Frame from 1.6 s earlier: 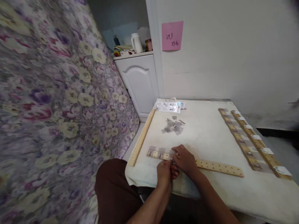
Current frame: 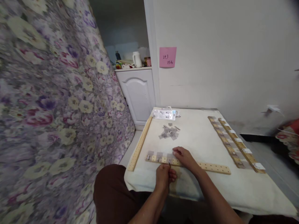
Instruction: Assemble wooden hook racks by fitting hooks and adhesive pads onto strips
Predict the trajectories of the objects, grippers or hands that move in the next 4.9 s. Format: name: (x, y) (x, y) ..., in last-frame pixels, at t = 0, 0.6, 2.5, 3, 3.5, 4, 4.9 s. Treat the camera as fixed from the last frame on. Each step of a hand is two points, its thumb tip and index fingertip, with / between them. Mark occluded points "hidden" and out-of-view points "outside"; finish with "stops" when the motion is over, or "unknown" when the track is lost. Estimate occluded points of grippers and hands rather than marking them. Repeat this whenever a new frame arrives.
perforated wooden strip: (188, 164) (184, 163) (180, 160) stops
clear adhesive hook: hidden hidden (175, 139) (174, 156) (173, 164) (175, 161) (174, 156)
left hand: (171, 165)/(170, 168) (170, 165)/(170, 169) (171, 169)/(171, 170) (169, 160)/(169, 161) (173, 166)/(172, 170) (175, 162)/(173, 166) (177, 159)/(176, 163)
right hand: (175, 153)/(173, 151) (181, 164)/(179, 161) (176, 141)/(176, 143) (175, 157)/(176, 161) (176, 165)/(177, 167) (184, 158)/(182, 155) (179, 155)/(176, 153)

